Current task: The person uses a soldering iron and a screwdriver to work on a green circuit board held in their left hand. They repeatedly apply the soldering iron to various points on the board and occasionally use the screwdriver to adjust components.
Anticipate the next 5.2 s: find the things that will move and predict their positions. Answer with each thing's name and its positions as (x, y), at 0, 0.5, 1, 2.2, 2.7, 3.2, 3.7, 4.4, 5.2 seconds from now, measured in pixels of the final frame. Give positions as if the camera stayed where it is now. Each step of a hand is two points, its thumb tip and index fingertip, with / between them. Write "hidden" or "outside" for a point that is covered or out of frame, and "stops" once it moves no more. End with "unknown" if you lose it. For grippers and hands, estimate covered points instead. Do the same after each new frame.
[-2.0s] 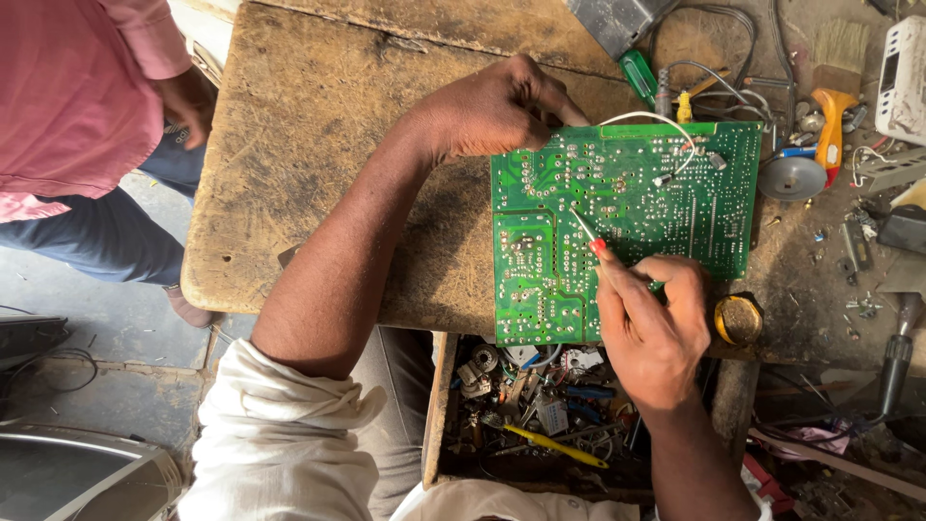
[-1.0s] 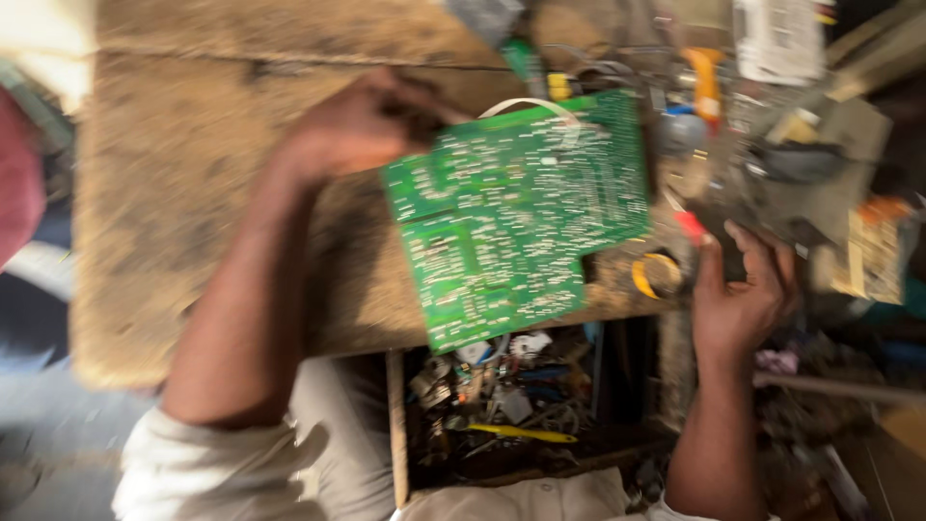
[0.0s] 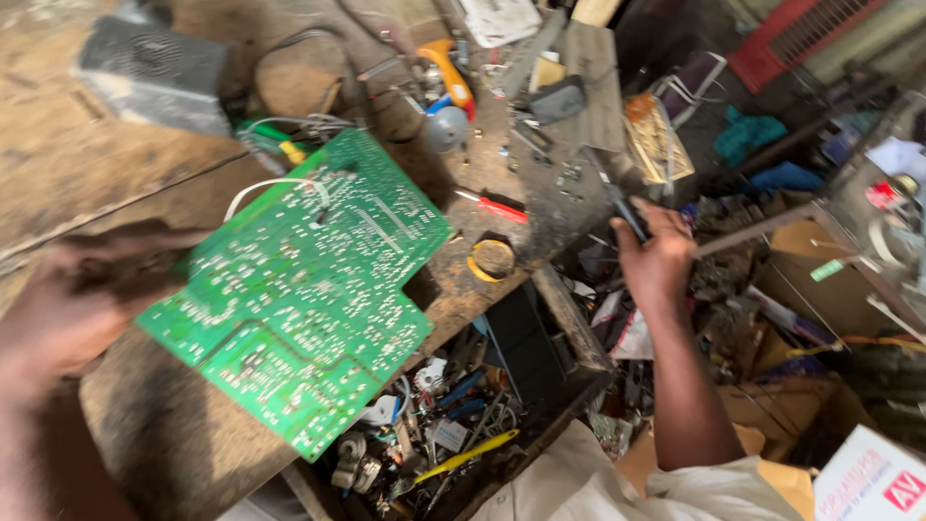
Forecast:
green circuit board: (304, 287) (308, 282) (311, 286) (316, 293) (306, 289) (328, 280) (323, 274) (313, 262) (315, 257)
soldering iron: (618, 200) (611, 194) (613, 196) (610, 201) (610, 201) (643, 199) (566, 260) (443, 273) (443, 270)
left hand: (182, 285)/(200, 246) (188, 283)/(208, 236) (190, 283)/(205, 238) (185, 286)/(203, 241) (189, 284)/(206, 252) (201, 273)/(222, 232) (222, 262)/(223, 224) (215, 253)/(215, 212) (213, 246)/(216, 209)
right hand: (619, 222)/(638, 201) (613, 224)/(641, 197) (614, 221)/(663, 185) (485, 22)/outside (624, 235)/(656, 215) (656, 249)/(660, 239) (584, 270)/(582, 257) (471, 273)/(467, 267) (467, 269)/(458, 266)

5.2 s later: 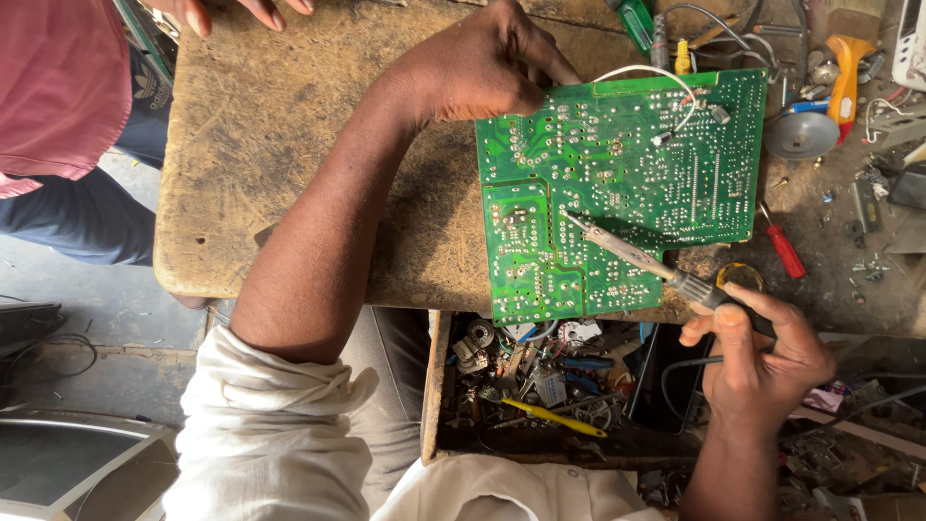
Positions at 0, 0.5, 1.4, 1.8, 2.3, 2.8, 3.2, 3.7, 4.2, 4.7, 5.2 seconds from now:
soldering iron: (689, 285) (694, 289) (681, 277) (684, 278) (703, 275) (686, 268) (684, 268) (686, 269) (687, 268) (678, 262) (687, 267)
right hand: (728, 306)/(722, 298) (740, 311)/(733, 304) (722, 298)/(716, 289) (726, 298)/(719, 289) (746, 300)/(736, 291) (727, 291)/(719, 283) (727, 292)/(720, 283) (728, 289)/(721, 281) (728, 284)/(717, 278) (719, 284)/(713, 271) (729, 288)/(721, 278)

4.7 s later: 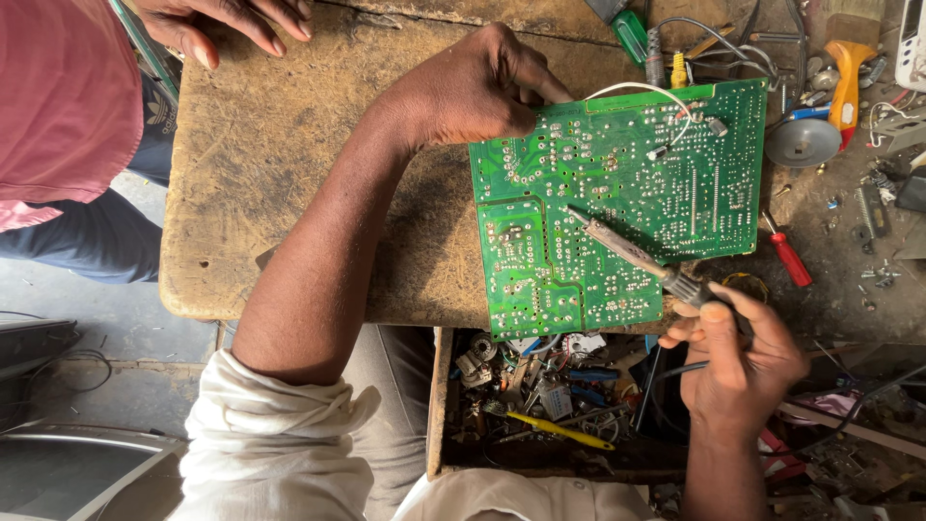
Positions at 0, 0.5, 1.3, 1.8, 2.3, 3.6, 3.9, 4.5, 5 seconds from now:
soldering iron: (679, 284) (688, 288) (686, 288) (685, 276) (703, 283) (778, 346) (703, 297) (686, 288) (689, 289)
right hand: (721, 307)/(714, 294) (731, 313)/(723, 301) (728, 313)/(722, 301) (725, 296)/(720, 289) (744, 301)/(735, 294) (821, 381)/(811, 373) (752, 328)/(743, 316) (726, 313)/(722, 302) (728, 311)/(721, 300)

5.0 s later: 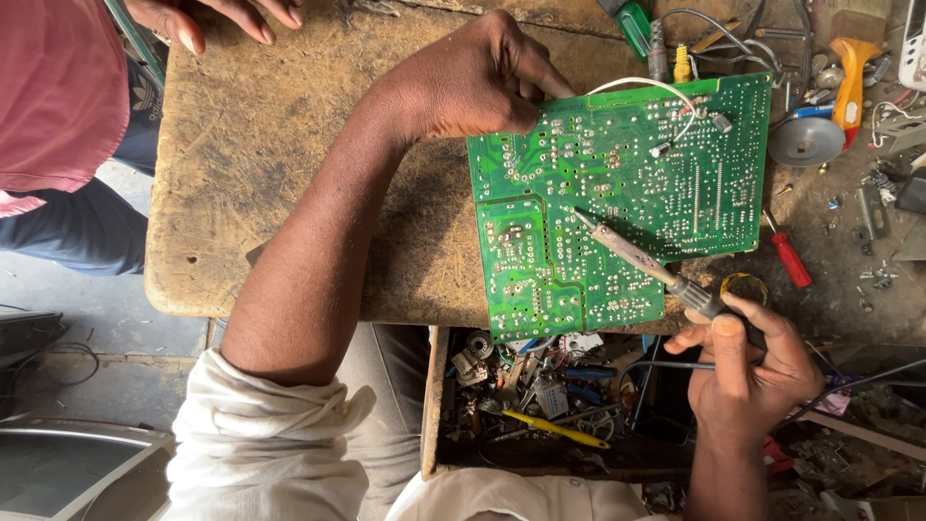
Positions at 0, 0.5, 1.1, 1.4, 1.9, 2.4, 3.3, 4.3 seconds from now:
soldering iron: (690, 294) (691, 290) (698, 261) (702, 265) (736, 274) (681, 265) stops
right hand: (730, 317)/(723, 305) (733, 312)/(725, 303) (749, 270)/(738, 267) (750, 273)/(738, 266) (782, 299)/(768, 290) (728, 293)/(718, 280) (722, 290)/(714, 279) (721, 286)/(714, 272)

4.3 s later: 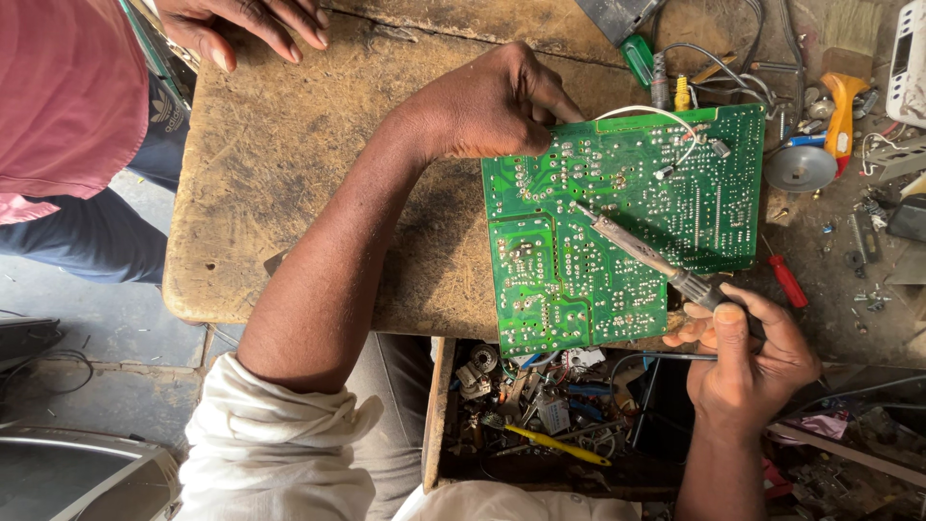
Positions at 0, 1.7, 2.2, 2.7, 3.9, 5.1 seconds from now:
green circuit board: (619, 226) hidden hidden (620, 283) (609, 235) (615, 234)
soldering iron: (689, 285) outside outside hidden (690, 317) (694, 316)
right hand: (728, 309)/(721, 296) outside outside unknown

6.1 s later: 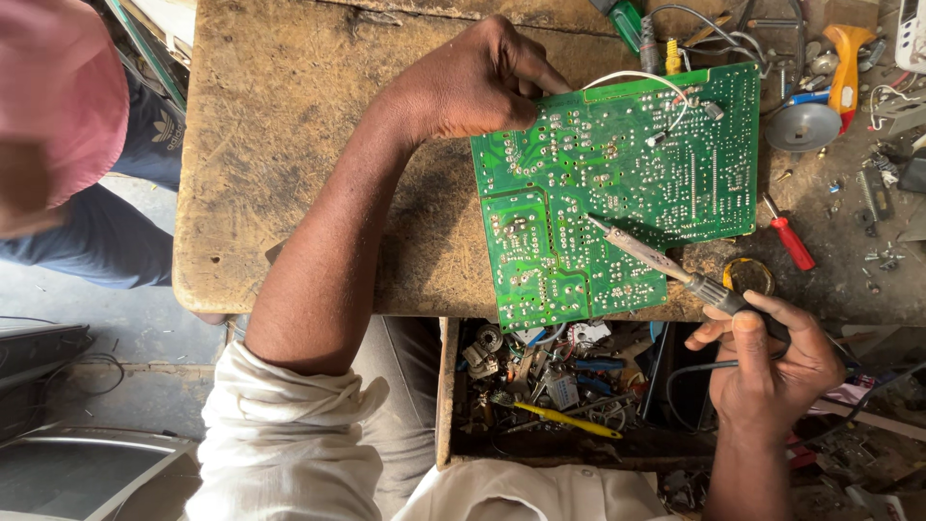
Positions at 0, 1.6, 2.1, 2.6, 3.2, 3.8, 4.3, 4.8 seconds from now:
green circuit board: (613, 192) (643, 186) (646, 180) (643, 183) (619, 188) stops
soldering iron: (703, 288) hidden hidden (690, 255) (735, 306) (709, 288) stops
left hand: (536, 125)/(569, 95) (558, 113)/(587, 82) (562, 113)/(590, 79) (562, 107)/(590, 75) (541, 127)/(574, 91) (539, 126)/(571, 87) stops

